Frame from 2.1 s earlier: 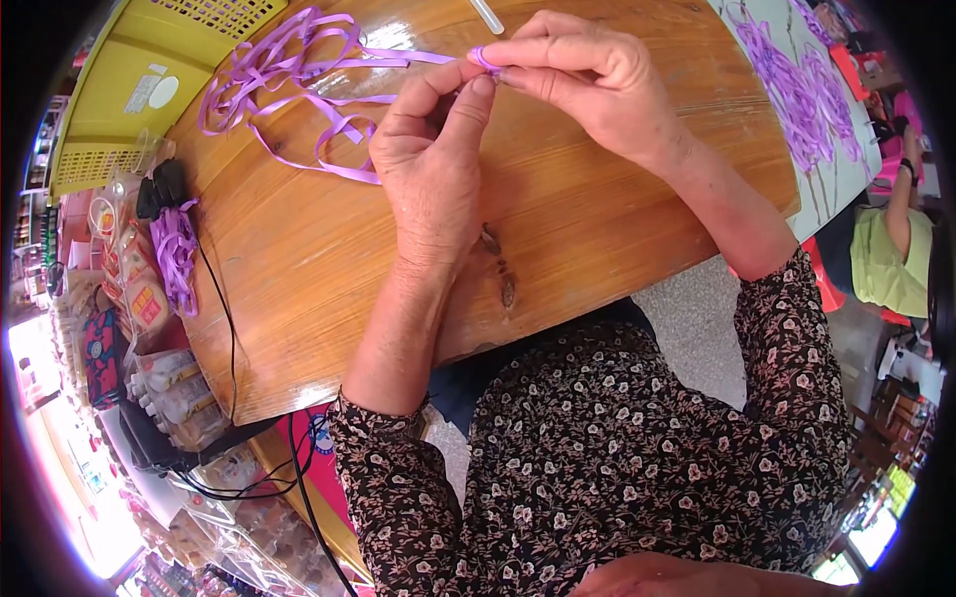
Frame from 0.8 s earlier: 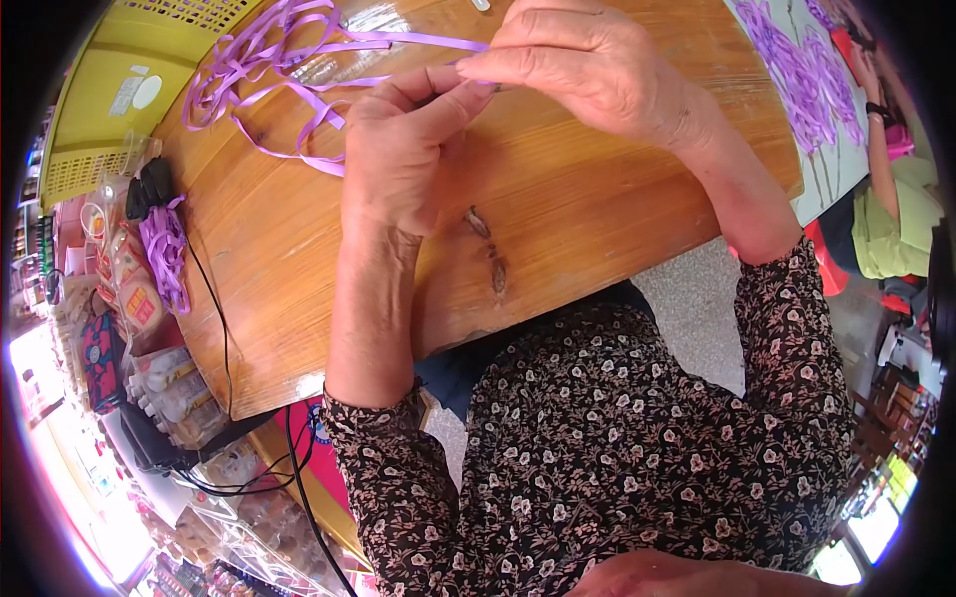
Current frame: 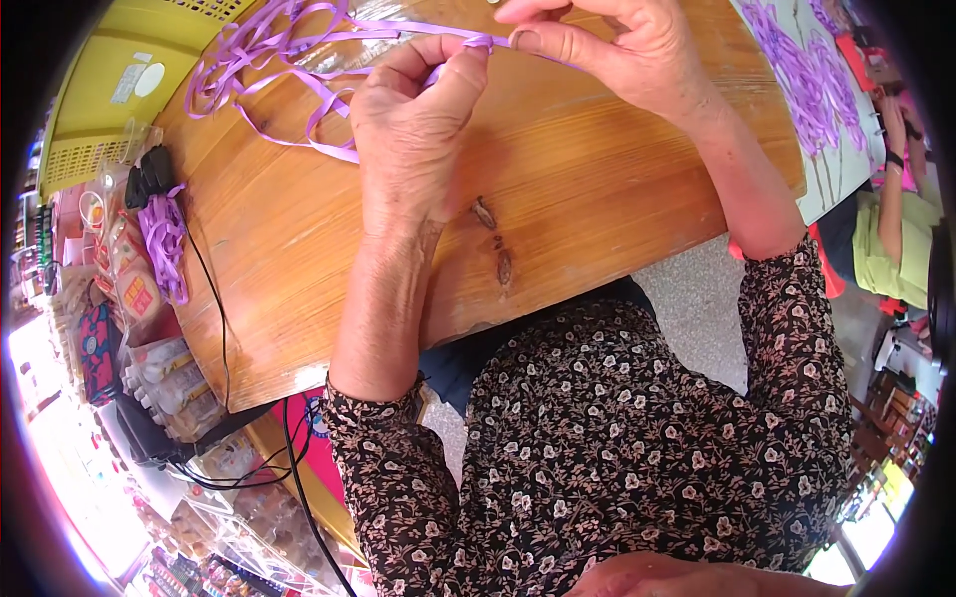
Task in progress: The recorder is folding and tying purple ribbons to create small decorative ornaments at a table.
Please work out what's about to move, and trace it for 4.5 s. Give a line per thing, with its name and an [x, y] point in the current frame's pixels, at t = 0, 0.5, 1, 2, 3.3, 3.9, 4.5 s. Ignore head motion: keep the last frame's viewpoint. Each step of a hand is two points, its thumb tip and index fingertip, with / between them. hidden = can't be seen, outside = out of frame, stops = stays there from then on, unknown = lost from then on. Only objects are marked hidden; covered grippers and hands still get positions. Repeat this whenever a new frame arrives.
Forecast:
purple ribbon with clasp: [475, 43] [496, 41] [498, 40] [496, 37] [505, 46] [492, 35] [520, 26]
left hand: [486, 49]/[480, 47] [495, 51]/[489, 45] [482, 45]/[487, 38] [483, 57]/[485, 38] [498, 61]/[490, 37] [478, 54]/[478, 37] [500, 57]/[497, 36]
right hand: [530, 37]/[514, 11] [524, 25]/[510, 29] [524, 25]/[502, 32] [529, 42]/[524, 24] [534, 33]/[511, 34] [537, 40]/[532, 31] [562, 29]/[558, 24]

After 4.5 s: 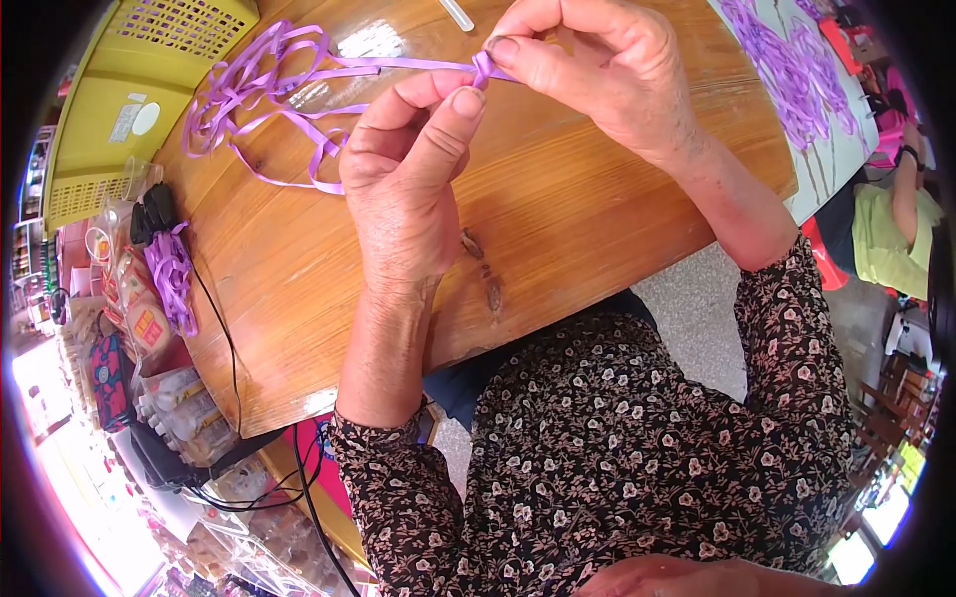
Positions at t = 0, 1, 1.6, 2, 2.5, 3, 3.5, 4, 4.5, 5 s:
purple ribbon with clasp: [482, 67] [465, 79] [422, 48] [426, 19] [447, 97] [488, 89] [437, 49] [428, 77] [378, 60] [452, 186]
left hand: [468, 99]/[464, 76] [446, 94]/[438, 80] [398, 94]/[391, 85] [338, 96]/[331, 84] [377, 61]/[453, 98] [443, 105]/[453, 105] [250, 222]/[249, 211] [212, 304]/[210, 294] [187, 290]/[186, 277] [273, 243]/[266, 223]
right hand: [521, 67]/[515, 64] [503, 52]/[491, 48] outside outside [454, 123]/[417, 71] [487, 86]/[482, 77] [752, 26]/[752, 9] outside outside outside

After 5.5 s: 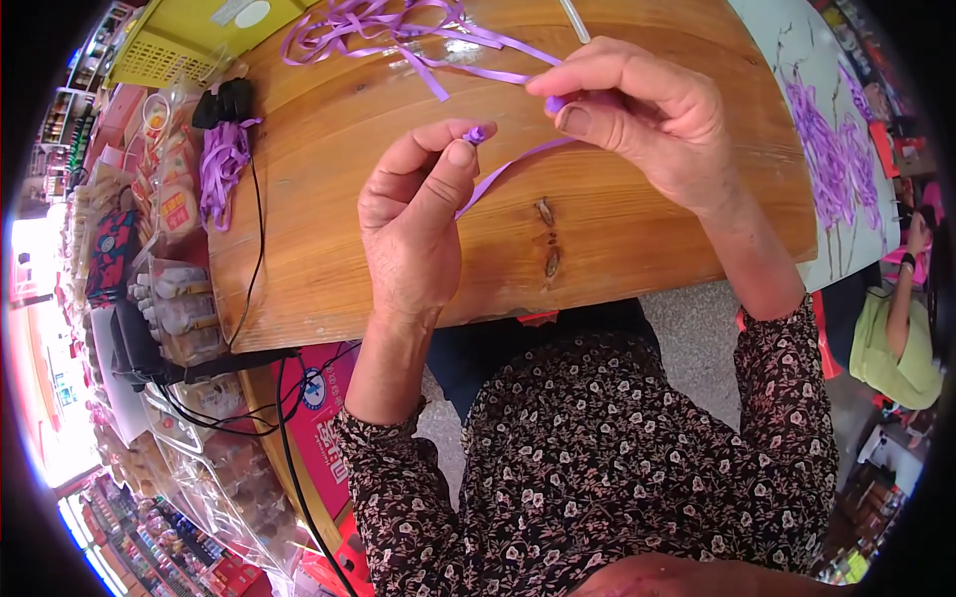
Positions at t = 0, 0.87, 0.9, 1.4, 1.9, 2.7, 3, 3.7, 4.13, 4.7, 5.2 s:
purple ribbon with clasp: [515, 161] [539, 127] [538, 127] [536, 132] [544, 136] [545, 146] [539, 151] [551, 164] [547, 157] [563, 163] [554, 163]
left hand: [457, 147]/[469, 121] [514, 142]/[524, 125] [513, 142]/[524, 125] [522, 143]/[533, 132] [531, 148]/[537, 137] [536, 163]/[537, 143] [539, 162]/[529, 145] [532, 188]/[534, 156] [550, 193]/[553, 168] [550, 173]/[544, 159] [552, 180]/[544, 165]
right hand: [569, 118]/[539, 78] [570, 129]/[554, 103] [569, 130]/[554, 104] [560, 135]/[549, 117] [576, 137]/[560, 110] [572, 136]/[550, 115] [563, 132]/[552, 119] [576, 161]/[574, 139] [571, 179]/[586, 176] [577, 183]/[551, 130] [580, 171]/[568, 147]

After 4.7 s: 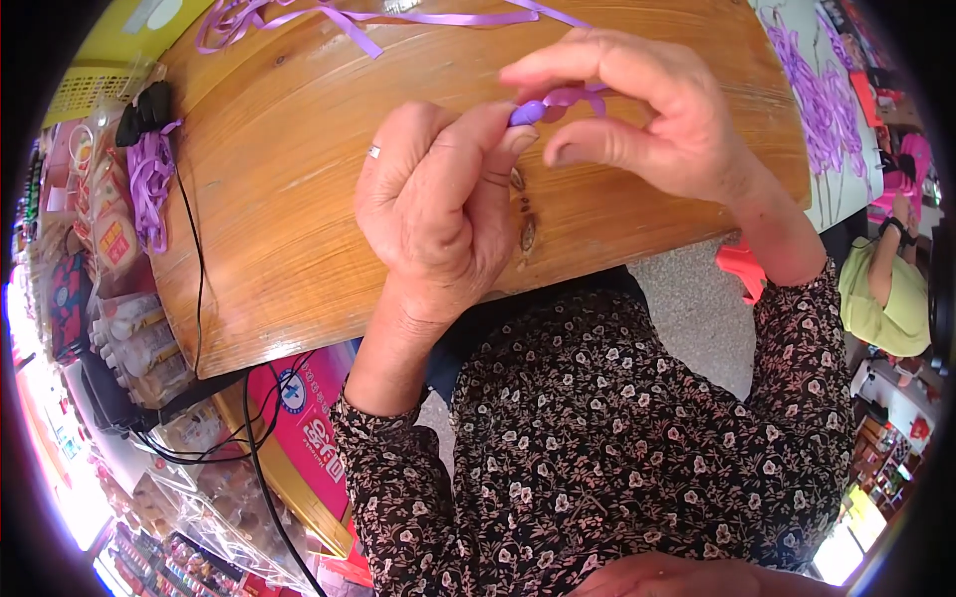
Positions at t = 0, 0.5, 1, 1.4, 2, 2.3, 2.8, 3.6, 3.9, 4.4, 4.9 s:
purple ribbon with clasp: [532, 112] [520, 113] [574, 97] [667, 48] hidden hidden hidden hidden hidden hidden hidden
purple ribbon: [538, 7] [538, 7] [538, 7] [538, 7] [538, 7] [538, 7] outside [596, 15] outside [462, 167] [307, 117]
left hand: [516, 126]/[506, 109] [519, 135]/[507, 117] [537, 165]/[542, 148] [544, 132]/[508, 46] [542, 113]/[553, 86] [502, 71]/[486, 76] [493, 42]/[469, 61] outside outside [410, 55]/[403, 40] outside
right hand: [554, 137]/[514, 72] [557, 122]/[539, 91] [563, 170]/[564, 165] [732, 65]/[714, 50] [844, 61]/[847, 51] outside outside [621, 44]/[590, 51] [737, 65]/[713, 58] [626, 87]/[608, 71] [577, 1]/outside

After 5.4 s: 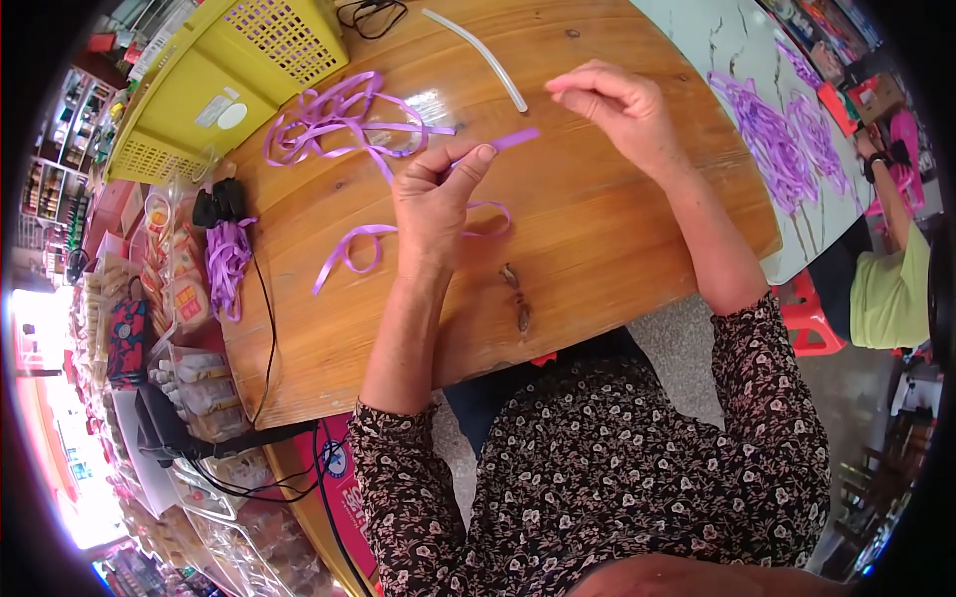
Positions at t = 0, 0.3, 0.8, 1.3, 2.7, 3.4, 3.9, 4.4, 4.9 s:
purple ribbon: [471, 227] [472, 230] [403, 230] stops
left hand: [486, 151]/[485, 146] [486, 156]/[486, 150] [497, 154]/[492, 145] [501, 158]/[499, 148] [518, 178]/[515, 180] [510, 165]/[508, 163] [501, 168]/[505, 162] [507, 176]/[511, 168] [515, 172]/[515, 158]
right hand: [569, 93]/[557, 82] [532, 155]/[513, 137] [533, 177]/[517, 171] [524, 159]/[500, 141] [541, 175]/[524, 156] [529, 161]/[528, 156] [527, 161]/[520, 151] [537, 174]/[535, 158] [542, 150]/[531, 142]

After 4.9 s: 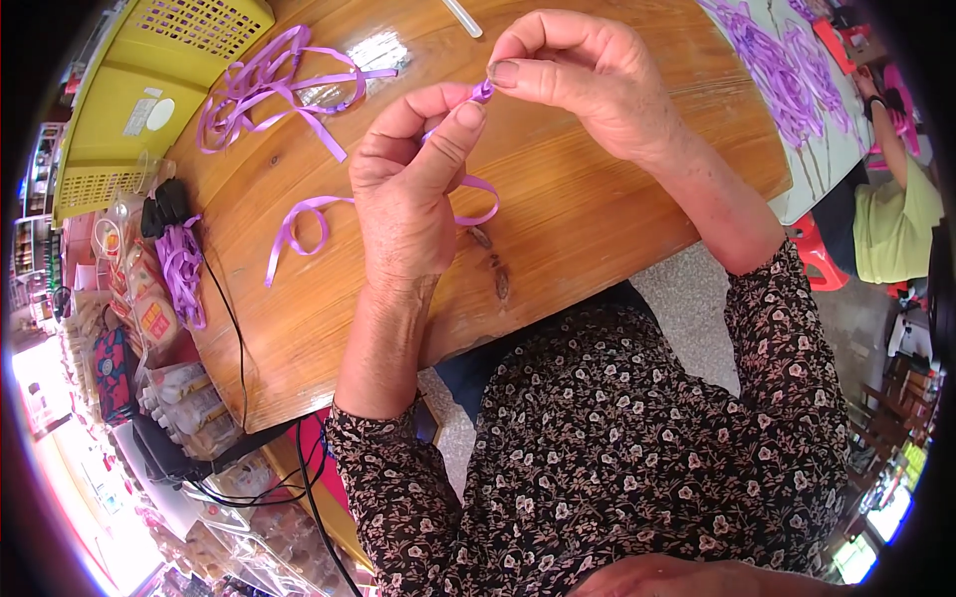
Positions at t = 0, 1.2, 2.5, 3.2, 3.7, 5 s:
purple ribbon: [351, 200] [350, 204] [474, 173] [348, 160] [383, 168] [347, 186]
left hand: [468, 107]/[467, 89] [464, 100]/[469, 107] [374, 86]/[423, 71] [184, 243]/[175, 242] [496, 81]/[507, 76] [463, 93]/[468, 89]
right hand: [501, 75]/[486, 68] [525, 87]/[518, 74] [502, 193]/[451, 168] [524, 27]/[502, 27] [509, 70]/[492, 59] [527, 27]/[509, 15]

